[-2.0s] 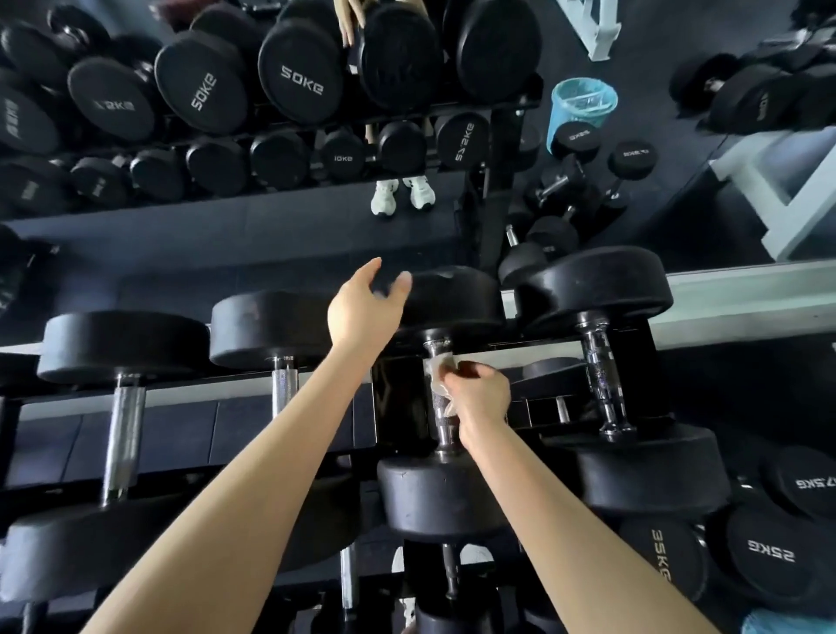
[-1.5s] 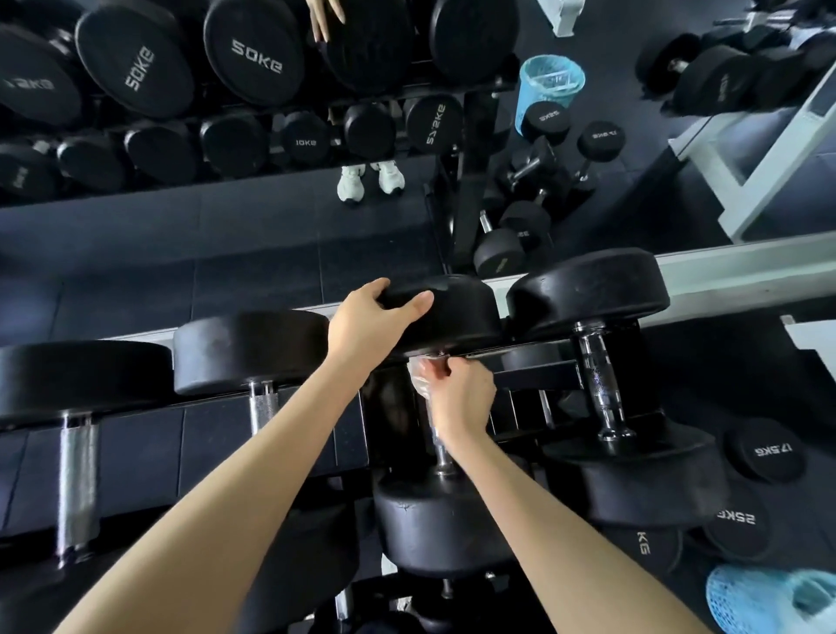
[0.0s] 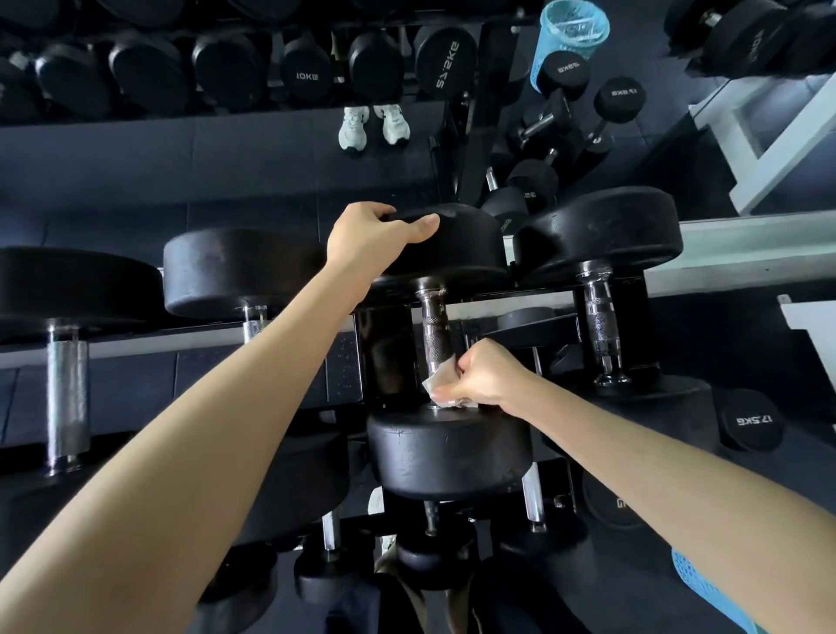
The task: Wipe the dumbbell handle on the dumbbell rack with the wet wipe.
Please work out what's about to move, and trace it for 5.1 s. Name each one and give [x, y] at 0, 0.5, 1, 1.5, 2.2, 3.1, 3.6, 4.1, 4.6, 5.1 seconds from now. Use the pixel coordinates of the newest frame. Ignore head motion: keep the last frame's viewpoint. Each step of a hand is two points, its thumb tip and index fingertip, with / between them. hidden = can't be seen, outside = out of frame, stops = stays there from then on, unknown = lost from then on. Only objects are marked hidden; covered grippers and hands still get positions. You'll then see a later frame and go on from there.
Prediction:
white wet wipe: [443, 382] [460, 350] [428, 321] [465, 318] [443, 333] [430, 326] [435, 343] [434, 353] [439, 379] [434, 353]
left hand: [437, 217]/[398, 209] [438, 217]/[413, 227] [443, 214]/[404, 212] [368, 231]/[363, 229] [431, 307]/[418, 317] [431, 287]/[436, 326] [450, 339]/[434, 352] [438, 331]/[441, 344] [462, 379]/[427, 383] [434, 348]/[442, 347]
right hand: [440, 391]/[457, 403] [450, 341]/[456, 368] [422, 324]/[439, 342] [466, 323]/[475, 342] [472, 362]/[467, 343] [483, 376]/[466, 385] [484, 375]/[468, 385] [487, 375]/[467, 381] [494, 374]/[473, 376] [437, 366]/[455, 332]

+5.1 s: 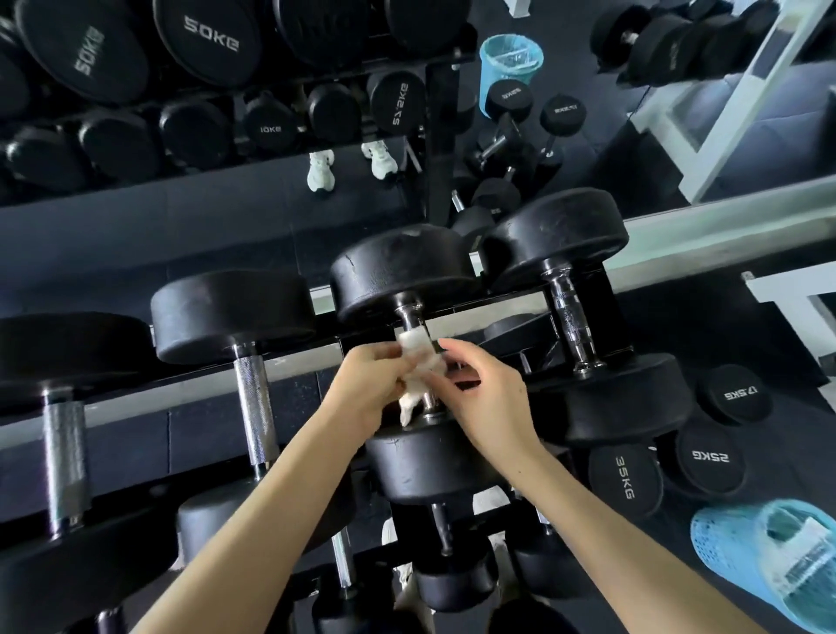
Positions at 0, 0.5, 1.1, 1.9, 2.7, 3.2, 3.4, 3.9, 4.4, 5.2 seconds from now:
white wet wipe: [418, 362] [447, 318] [412, 323] [425, 353] [627, 293] [573, 295] [573, 286] [562, 295] [569, 297] [568, 289]
left hand: [417, 358]/[425, 355] [350, 284]/[362, 272] [380, 242]/[368, 235] [378, 238]/[367, 232] [481, 235]/[481, 230] [568, 209]/[568, 197] [558, 214]/[568, 196] [577, 216]/[551, 179] [579, 218]/[550, 187] [576, 217]/[551, 186]
right hand: [421, 372]/[434, 339] [455, 304]/[448, 322] [407, 308]/[414, 321] [415, 359]/[425, 357] [627, 285]/[619, 295] [581, 312]/[574, 304] [586, 284]/[578, 277] [564, 294]/[559, 292] [557, 296]/[580, 313] [557, 272]/[556, 284]

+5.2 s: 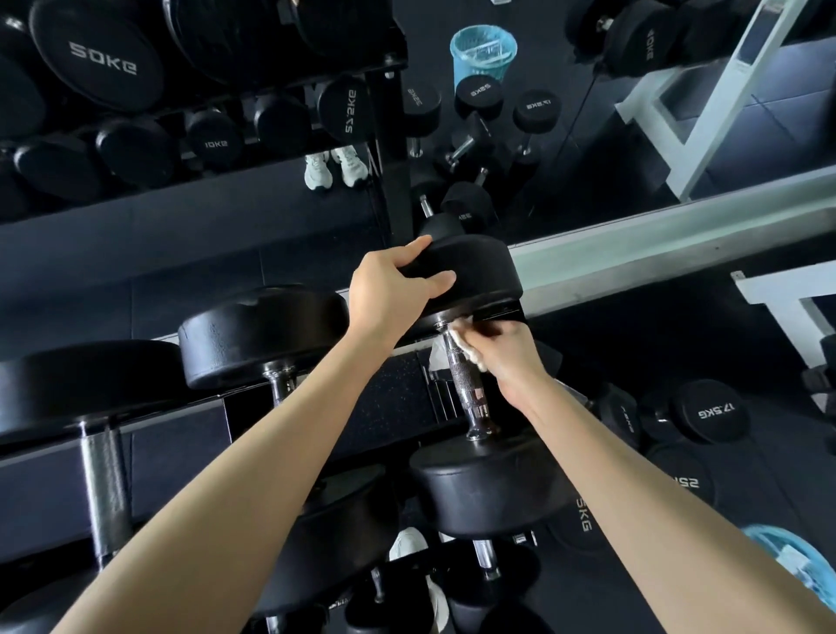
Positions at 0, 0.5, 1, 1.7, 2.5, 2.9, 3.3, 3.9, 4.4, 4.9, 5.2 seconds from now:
white wet wipe: [464, 341] [468, 369] [473, 417] [475, 390] [460, 349] [492, 372] [470, 380] [476, 376] [464, 373] [459, 346] [467, 351]
left hand: [449, 271]/[427, 233] [450, 273]/[427, 234] [454, 271]/[427, 231] [454, 273]/[429, 232] [452, 269]/[426, 230] [427, 302]/[419, 275] [455, 371]/[461, 365] [460, 337]/[453, 349] [465, 338]/[460, 359] [464, 339]/[449, 339] [457, 331]/[450, 337]
right hand: [451, 323]/[452, 336] [455, 374]/[483, 387] [479, 428]/[485, 421] [462, 373]/[485, 397] [441, 354]/[459, 364] [473, 363]/[487, 376] [467, 392]/[456, 380] [499, 388]/[493, 388] [521, 398]/[506, 412] stops

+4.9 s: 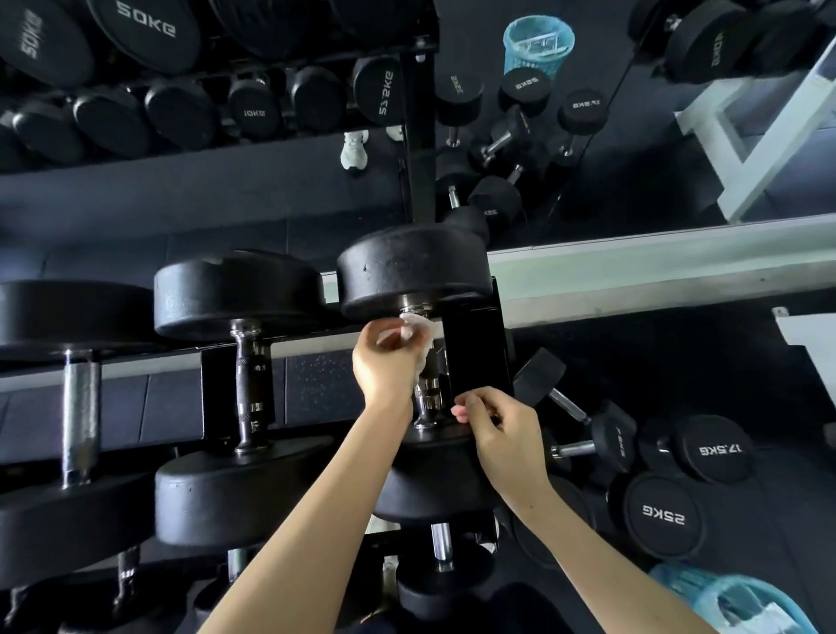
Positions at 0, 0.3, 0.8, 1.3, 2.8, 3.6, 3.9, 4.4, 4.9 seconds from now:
white wet wipe: [419, 335] [427, 341] [423, 342] [421, 394] [415, 415] [421, 400] [428, 409] [385, 401] [411, 477]
left hand: [425, 328]/[410, 326] [421, 319]/[412, 324] [423, 318]/[417, 330] [428, 363]/[421, 373] [448, 411]/[433, 423] [443, 382]/[430, 376] [453, 412]/[429, 404] [408, 380]/[400, 367] [412, 450]/[409, 411]
right hand: [470, 398]/[453, 405] [473, 400]/[454, 407] [478, 401]/[458, 411] [480, 401]/[457, 408] [484, 399]/[461, 408] [484, 399]/[459, 405] [483, 399]/[458, 405] [471, 390]/[463, 388] [424, 462]/[419, 450]

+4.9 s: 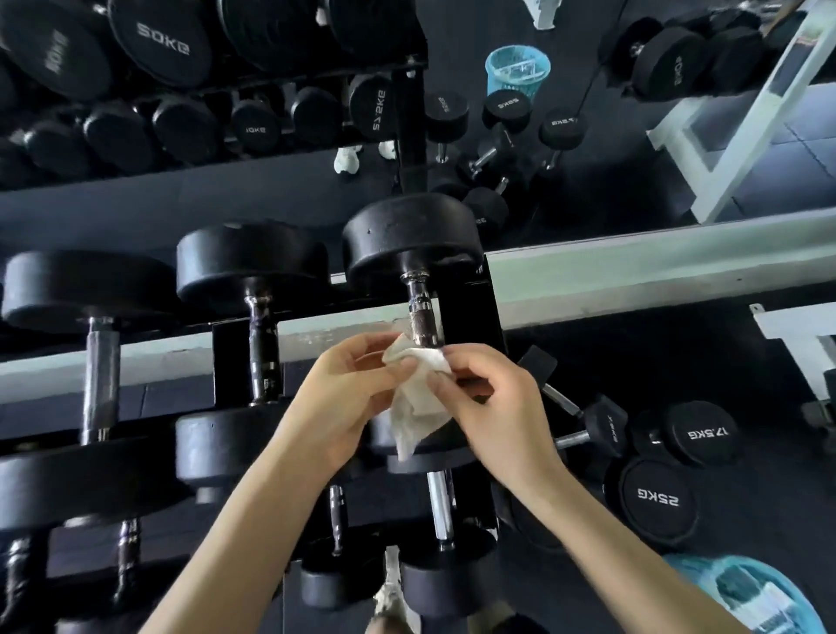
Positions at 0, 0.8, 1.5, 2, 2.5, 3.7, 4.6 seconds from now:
white wet wipe: [417, 391] [469, 549] [437, 493] [434, 489] [437, 483] [448, 527] [446, 498]
left hand: [417, 364]/[413, 338] [439, 544]/[441, 528] [406, 474]/[405, 463] [436, 461]/[422, 428] [435, 457]/[421, 426] [437, 466]/[427, 429] [435, 466]/[426, 429]
right hand: [428, 377]/[423, 368] [484, 568]/[487, 527] [455, 493]/[452, 488] [427, 496]/[430, 475] [435, 479]/[442, 489] [433, 528]/[446, 529] [435, 500]/[434, 488]

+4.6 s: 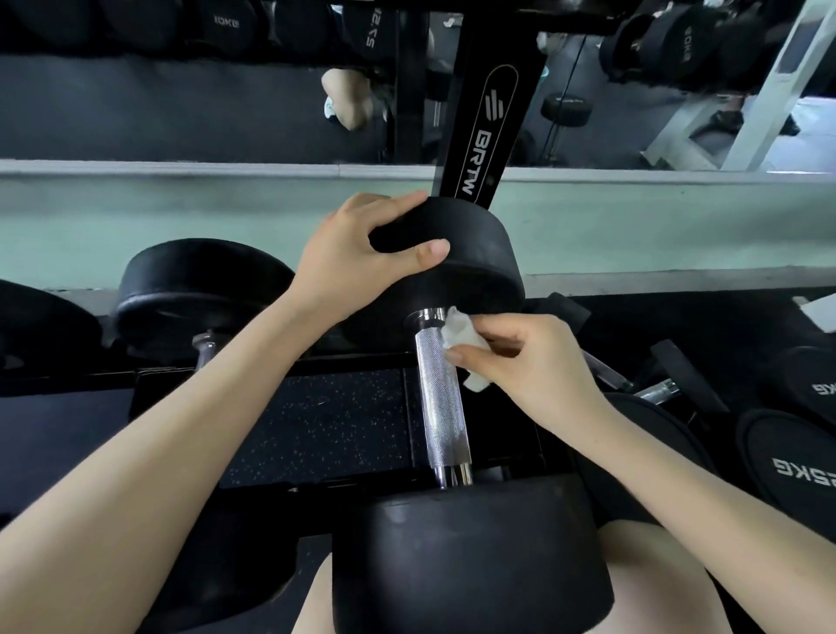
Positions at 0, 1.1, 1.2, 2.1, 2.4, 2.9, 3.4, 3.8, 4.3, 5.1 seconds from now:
white wet wipe: [465, 348] [423, 381] [422, 385] [441, 369] [440, 373] [441, 368] [442, 356] [428, 350] [434, 366] [441, 376]
left hand: [447, 243]/[429, 189] [402, 273]/[402, 274] [428, 352]/[420, 351] [459, 349]/[437, 365] [460, 360]/[435, 371] [458, 358]/[447, 385] [460, 357]/[420, 355] [434, 349]/[424, 358] [426, 339]/[433, 359] [430, 359]/[429, 370]
right hand: [440, 350]/[438, 328] [459, 368]/[406, 378] [452, 367]/[419, 374] [502, 389]/[473, 426] [509, 383]/[487, 439] [507, 403]/[493, 446] [513, 410]/[486, 447] [457, 364]/[452, 363] [447, 352]/[448, 373] [521, 431]/[497, 446]

